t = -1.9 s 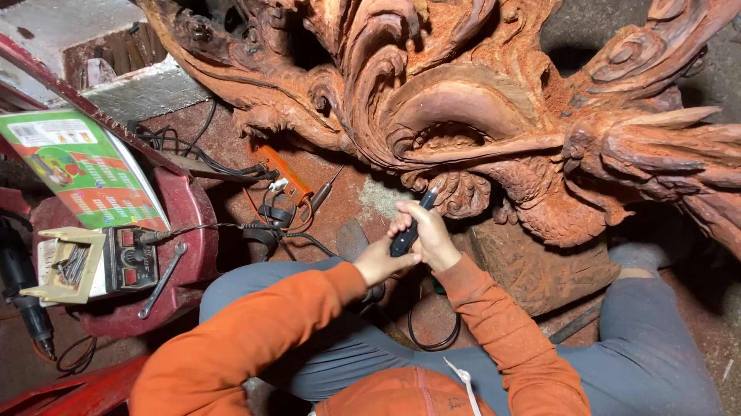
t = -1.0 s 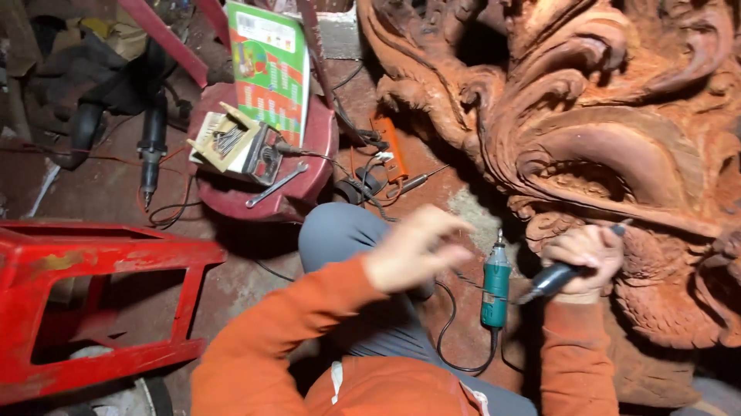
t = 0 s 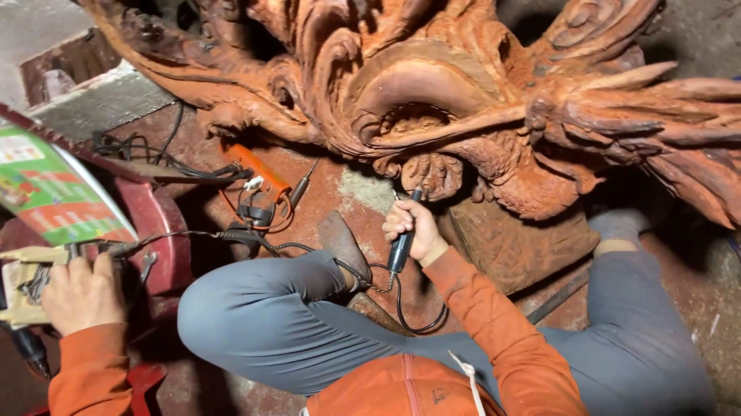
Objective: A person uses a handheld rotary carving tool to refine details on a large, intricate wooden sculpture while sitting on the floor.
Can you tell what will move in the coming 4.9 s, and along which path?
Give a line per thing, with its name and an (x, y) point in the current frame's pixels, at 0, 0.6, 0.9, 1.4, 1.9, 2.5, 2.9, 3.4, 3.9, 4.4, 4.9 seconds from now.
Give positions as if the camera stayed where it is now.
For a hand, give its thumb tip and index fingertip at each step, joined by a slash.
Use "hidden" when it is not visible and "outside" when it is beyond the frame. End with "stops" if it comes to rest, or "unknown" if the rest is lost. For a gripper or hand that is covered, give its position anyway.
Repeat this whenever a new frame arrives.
black rotary carving handpiece: (404, 233) (402, 235) (404, 233) (402, 227) (443, 220) (442, 220) (443, 225) (435, 220) (428, 214) (425, 206) (415, 208)
left hand: (106, 272)/(99, 269) (115, 262)/(120, 247) (114, 261)/(120, 243) (391, 237)/(377, 206) (446, 222)/(439, 205) (441, 206)/(427, 187) (441, 216)/(430, 200) (431, 213)/(424, 200) (428, 217)/(424, 198) (431, 210)/(427, 188) (421, 211)/(421, 188)
right hand: (401, 204)/(414, 217) (405, 198)/(407, 219) (410, 196)/(405, 213) (419, 200)/(403, 210) (425, 198)/(442, 214) (428, 194)/(444, 215) (429, 196)/(446, 216) (426, 194)/(443, 215) (423, 191)/(435, 213) (432, 184)/(434, 205) (424, 190)/(424, 209)

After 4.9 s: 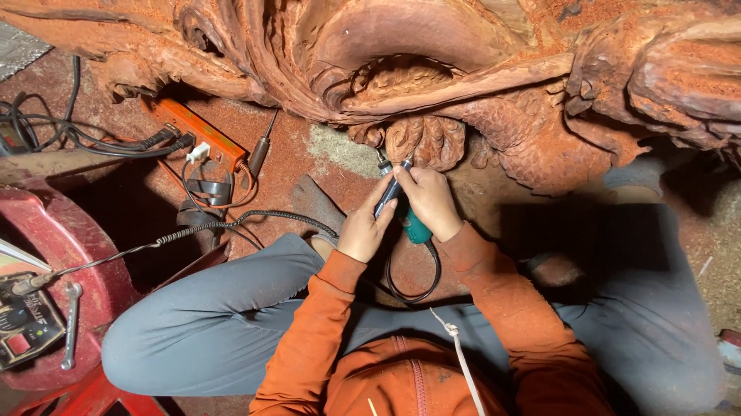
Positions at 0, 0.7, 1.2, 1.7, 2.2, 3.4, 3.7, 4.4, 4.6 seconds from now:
black rotary carving handpiece: (389, 196) (384, 195) (385, 195) (390, 196) (405, 198) (401, 206) (400, 200) (397, 192) (399, 190)
left hand: (395, 204)/(393, 172) (390, 202)/(389, 172) (392, 201)/(388, 173) (398, 207)/(393, 175) (414, 205)/(402, 171) (405, 210)/(396, 183) (407, 208)/(397, 176) (404, 201)/(398, 168) (405, 200)/(398, 167)

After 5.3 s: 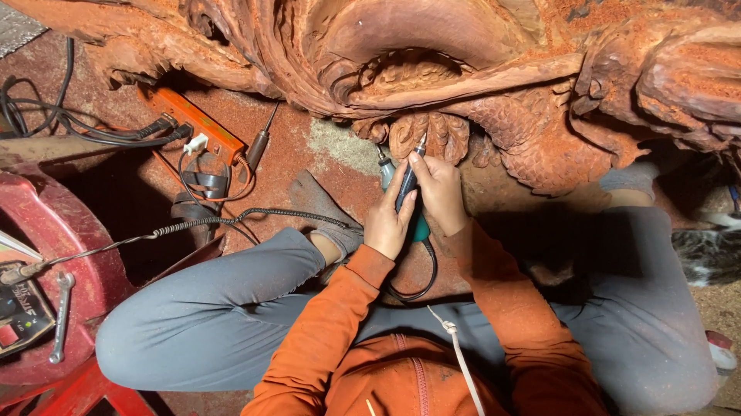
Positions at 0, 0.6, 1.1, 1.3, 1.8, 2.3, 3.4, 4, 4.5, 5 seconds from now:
black rotary carving handpiece: (406, 185) (401, 190) (399, 188) (405, 187) (407, 183) (406, 178) (396, 178) (398, 176) (402, 174) (425, 192)
left hand: (413, 196)/(405, 162) (407, 199)/(396, 167) (407, 195)/(396, 162) (413, 198)/(402, 165) (415, 192)/(403, 158) (412, 189)/(405, 151) (402, 191)/(396, 151) (403, 191)/(400, 150) (401, 191)/(403, 153) (434, 196)/(423, 157)
right hand: (415, 156)/(410, 178) (403, 159)/(405, 182) (404, 158)/(405, 182) (410, 158)/(406, 179) (410, 153)/(406, 172) (414, 139)/(409, 163) (402, 140)/(399, 161) (405, 137)/(402, 158) (413, 138)/(405, 160) (423, 157)/(435, 187)

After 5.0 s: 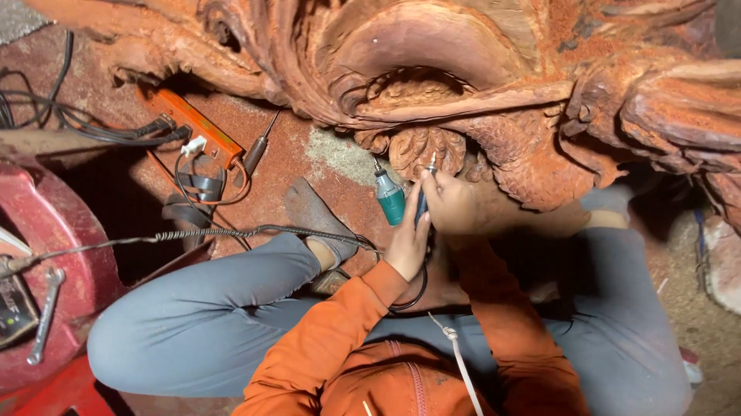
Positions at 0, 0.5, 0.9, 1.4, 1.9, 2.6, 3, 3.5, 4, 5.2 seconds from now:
black rotary carving handpiece: (423, 205) (424, 201) (425, 200) (438, 197) (434, 199) (417, 192) (413, 190) (389, 154) (393, 148) (391, 135)
left hand: (431, 209)/(422, 170) (430, 204)/(420, 175) (434, 202)/(425, 175) (451, 195)/(439, 166) (443, 198)/(430, 170) (422, 199)/(422, 171) (420, 192)/(421, 164) (390, 162)/(401, 139) (396, 155)/(404, 133) (402, 142)/(411, 120)
right hand: (421, 172)/(431, 201) (425, 170)/(432, 198) (427, 167)/(437, 197) (441, 163)/(438, 186) (431, 167)/(436, 193) (423, 167)/(422, 190) (423, 163)/(419, 183) (416, 141)/(401, 142) (417, 134)/(407, 149) (421, 124)/(400, 118)

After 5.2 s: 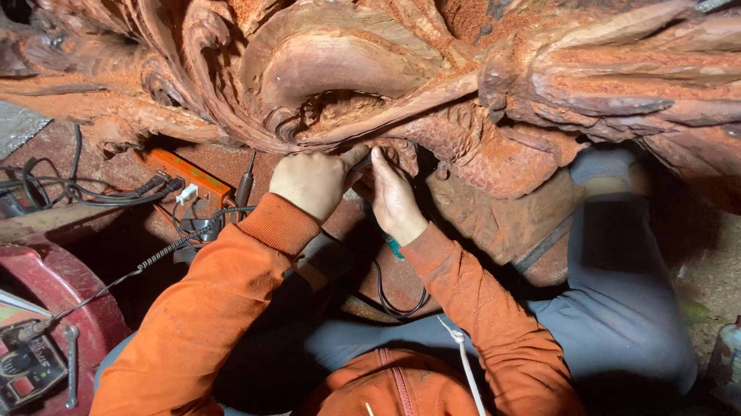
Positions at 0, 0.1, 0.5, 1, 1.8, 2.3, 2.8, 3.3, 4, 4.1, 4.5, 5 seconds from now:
black rotary carving handpiece: (352, 165) (353, 165) (358, 166) hidden hidden (357, 219) (369, 217) (367, 215) (368, 208) (368, 207) (366, 202) (361, 196)
left hand: (356, 172)/(363, 149) (349, 170)/(356, 156) (360, 162)/(338, 170) (367, 178)/(341, 177) (370, 194)/(344, 180) (358, 238)/(349, 197) (373, 229)/(373, 196) (373, 224)/(373, 195) (370, 220)/(371, 189) (370, 218)/(373, 188) (365, 214)/(368, 187) (357, 206)/(365, 178)
right hand: (378, 149)/(365, 145) (378, 148)/(364, 145) (389, 167)/(372, 163) (378, 158)/(361, 150) (378, 161)/(362, 158) (362, 186)/(356, 192) (377, 192)/(381, 219) (375, 188)/(379, 217) (380, 181)/(379, 206) (383, 178)/(380, 200) (383, 177)/(379, 197) (381, 175)/(373, 192)

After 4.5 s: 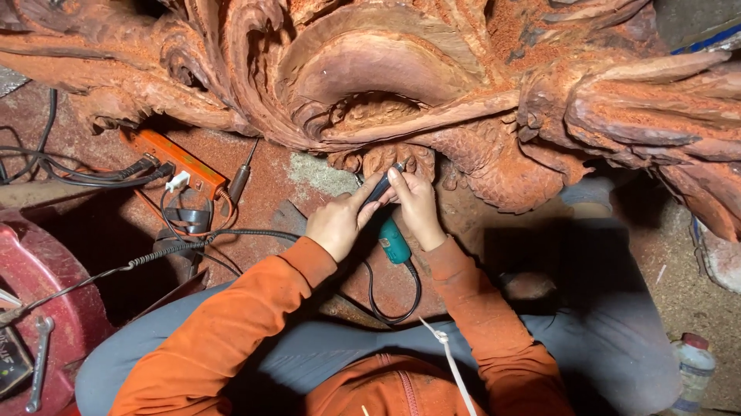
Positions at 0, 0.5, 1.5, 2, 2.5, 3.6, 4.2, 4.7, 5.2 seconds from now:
black rotary carving handpiece: (374, 193) (372, 186) (373, 177) (374, 175) (376, 173) hidden (402, 193) (456, 198) (451, 187)
left hand: (375, 206)/(380, 178) (369, 196)/(378, 168) (367, 190)/(380, 160) (366, 185)/(383, 155) (357, 174)/(389, 149) (372, 151)/(366, 149) (386, 194)/(397, 162) (481, 214)/(460, 201) (479, 213)/(465, 187)
right hand: (393, 169)/(386, 189) (393, 167)/(380, 184) (395, 163)/(380, 174) (399, 162)/(384, 172) (400, 159)/(382, 167) (408, 146)/(386, 145) (410, 156)/(397, 154) (445, 174)/(450, 185) (435, 169)/(450, 183)

